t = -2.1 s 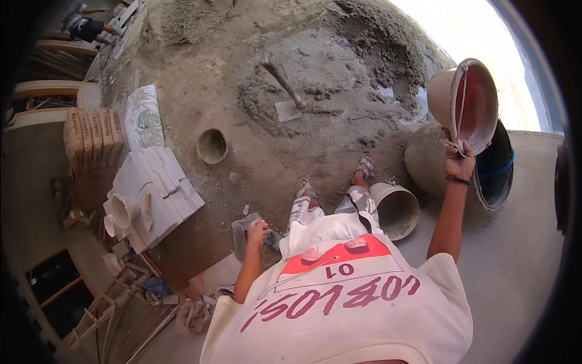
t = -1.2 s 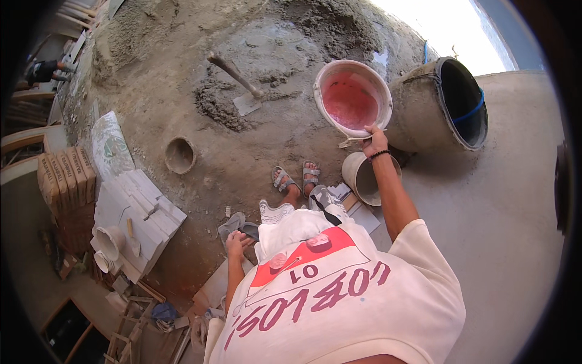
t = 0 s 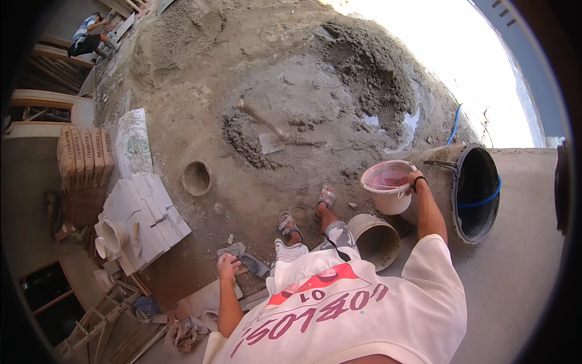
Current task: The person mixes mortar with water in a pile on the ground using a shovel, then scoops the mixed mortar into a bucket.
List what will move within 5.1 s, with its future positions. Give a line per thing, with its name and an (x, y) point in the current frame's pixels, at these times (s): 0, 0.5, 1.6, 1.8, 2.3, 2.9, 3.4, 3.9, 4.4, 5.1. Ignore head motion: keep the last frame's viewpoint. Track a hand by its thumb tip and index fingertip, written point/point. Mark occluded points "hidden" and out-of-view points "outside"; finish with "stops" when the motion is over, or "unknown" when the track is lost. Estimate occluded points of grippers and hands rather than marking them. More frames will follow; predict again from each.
white bucket with pink interior: (389, 186) (427, 144) (348, 206) (350, 195) (356, 191) stops
wooden-handled hoe (shovel): (264, 122) (264, 122) (267, 115) (269, 120) (261, 132) (279, 142) (279, 159) (298, 146) (305, 134) (293, 183)
left hand: (230, 255)/(231, 254) (266, 259)/(265, 259) (249, 115)/(248, 108) (240, 115)/(238, 109) (237, 143)/(234, 134) (252, 183)/(249, 179) (263, 194)/(258, 196) (276, 181)/(271, 178) (285, 166)/(281, 167) (263, 240)/(260, 238)
right hand: (412, 177)/(411, 180) (444, 120)/(444, 126) (351, 228)/(353, 230) (351, 215)/(353, 216) (330, 204)/(329, 208) (271, 136)/(274, 137) (274, 156)/(274, 160) (291, 140)/(292, 141) (295, 137)/(300, 140) (278, 177)/(282, 177)

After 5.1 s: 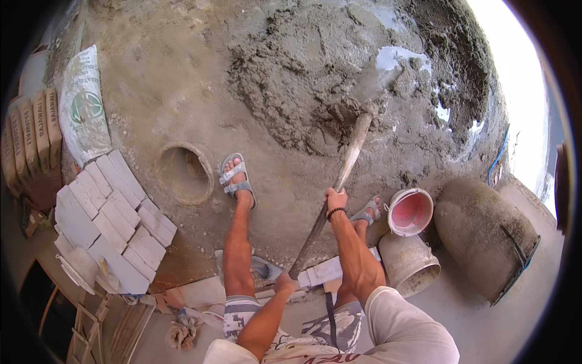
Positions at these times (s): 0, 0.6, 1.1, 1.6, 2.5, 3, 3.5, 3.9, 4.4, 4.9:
wooden-handled hoe (shovel): (337, 188) (349, 185) (385, 162) (321, 183) (370, 186) (324, 186) (272, 249) (336, 196) (301, 208) (293, 260)
left hand: (296, 280)/(288, 271) (305, 276)/(298, 269) (338, 243)/(331, 231) (266, 264)/(257, 247) (312, 263)/(304, 251) (268, 245)/(262, 230) (184, 310)/(180, 295) (291, 284)/(281, 272) (260, 297)/(251, 282) (214, 334)/(211, 324)
right hand: (327, 189)/(332, 187) (343, 175)/(345, 176) (385, 146)/(388, 147) (326, 163)/(325, 167) (372, 164)/(371, 167) (339, 162)/(338, 164) (281, 228)/(282, 232) (339, 170)/(339, 174) (304, 186)/(305, 192) (291, 246)/(296, 247)

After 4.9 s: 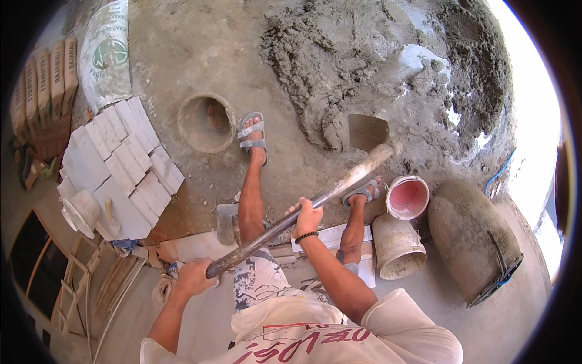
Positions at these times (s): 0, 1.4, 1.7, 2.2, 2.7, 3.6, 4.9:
wooden-handled hoe (shovel): (302, 211) (259, 168) (276, 181) (370, 155) (319, 162) (417, 273) (390, 249)
left hand: (214, 275)/(212, 265) (155, 203)/(160, 189) (194, 249)/(194, 236) (330, 216)/(326, 197) (292, 235)/(283, 221) outside/(418, 348) (311, 282)/(315, 266)
right hand: (303, 198)/(306, 200) (268, 156)/(267, 158) (285, 166)/(283, 170) (379, 136)/(377, 139) (319, 142)/(318, 145) (405, 221)/(403, 225) (400, 237)/(399, 238)

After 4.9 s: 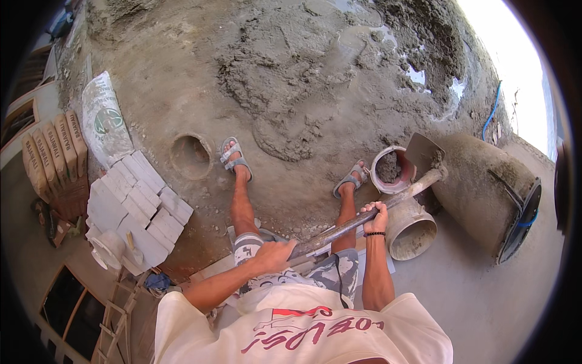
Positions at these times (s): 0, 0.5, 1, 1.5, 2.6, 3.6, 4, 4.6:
wooden-handled hoe (shovel): (364, 217) (312, 133) (286, 166) (310, 178) (327, 173) (291, 186) (323, 190) (398, 252)
left hand: (288, 262)/(288, 247) (289, 187)/(284, 182) (288, 239)/(286, 226) (202, 193)/(196, 200) (193, 163)/(197, 165) (279, 225)/(280, 230) (345, 243)/(331, 227) (397, 343)/(395, 311)
right hand: (378, 203)/(378, 205) (321, 115)/(322, 118) (285, 142)/(286, 146) (305, 179)/(311, 176) (326, 182)/(328, 180) (296, 158)/(297, 162) (310, 164)/(312, 166) (399, 208)/(395, 210)

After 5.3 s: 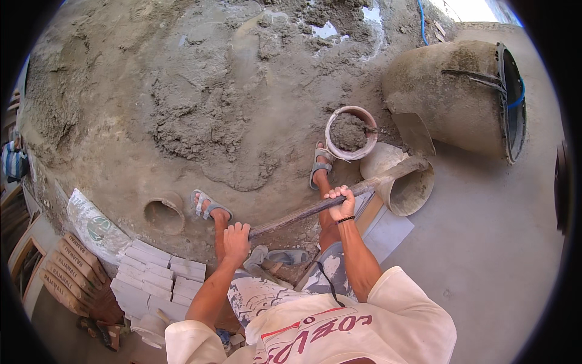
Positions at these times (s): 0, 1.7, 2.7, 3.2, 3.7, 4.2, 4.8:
wooden-handled hoe (shovel): (332, 201) (239, 207) (319, 191) (329, 193) (294, 175) (213, 153) (257, 193)
left hand: (247, 238)/(247, 232) (235, 261)/(228, 245) (260, 252)/(264, 236) (257, 238)/(261, 223) (271, 264)/(265, 253) (208, 212)/(206, 207) (297, 272)/(294, 270)
right hand: (342, 190)/(343, 191) (238, 181)/(240, 182) (323, 175)/(327, 178) (343, 175)/(343, 178) (304, 145)/(305, 147) (220, 142)/(222, 145) (254, 198)/(258, 195)

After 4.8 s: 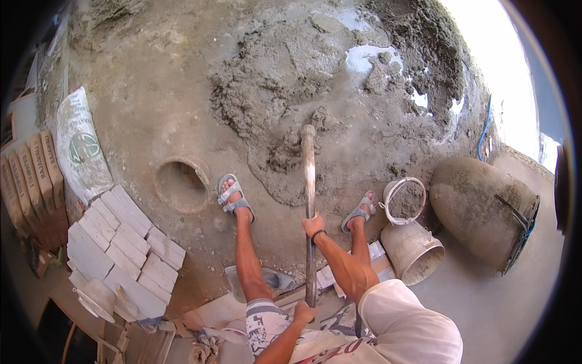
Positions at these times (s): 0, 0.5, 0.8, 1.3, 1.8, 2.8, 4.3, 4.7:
wooden-handled hoe (shovel): (310, 217) (366, 65) (348, 80) (319, 166) (316, 223) (276, 209) (296, 219) (309, 257)
left hand: (318, 309)/(311, 305) (361, 112)/(357, 110) (341, 131)/(336, 127) (320, 254)/(308, 247) (298, 302)/(289, 298) (239, 282)/(231, 273) (275, 299)/(266, 290) (320, 343)/(299, 317)
right hand: (305, 220)/(309, 219) (352, 74)/(362, 73) (339, 88)/(346, 90) (313, 147)/(319, 149) (304, 235)/(308, 233) (286, 186)/(287, 189) (301, 191)/(300, 195) (304, 212)/(306, 214)

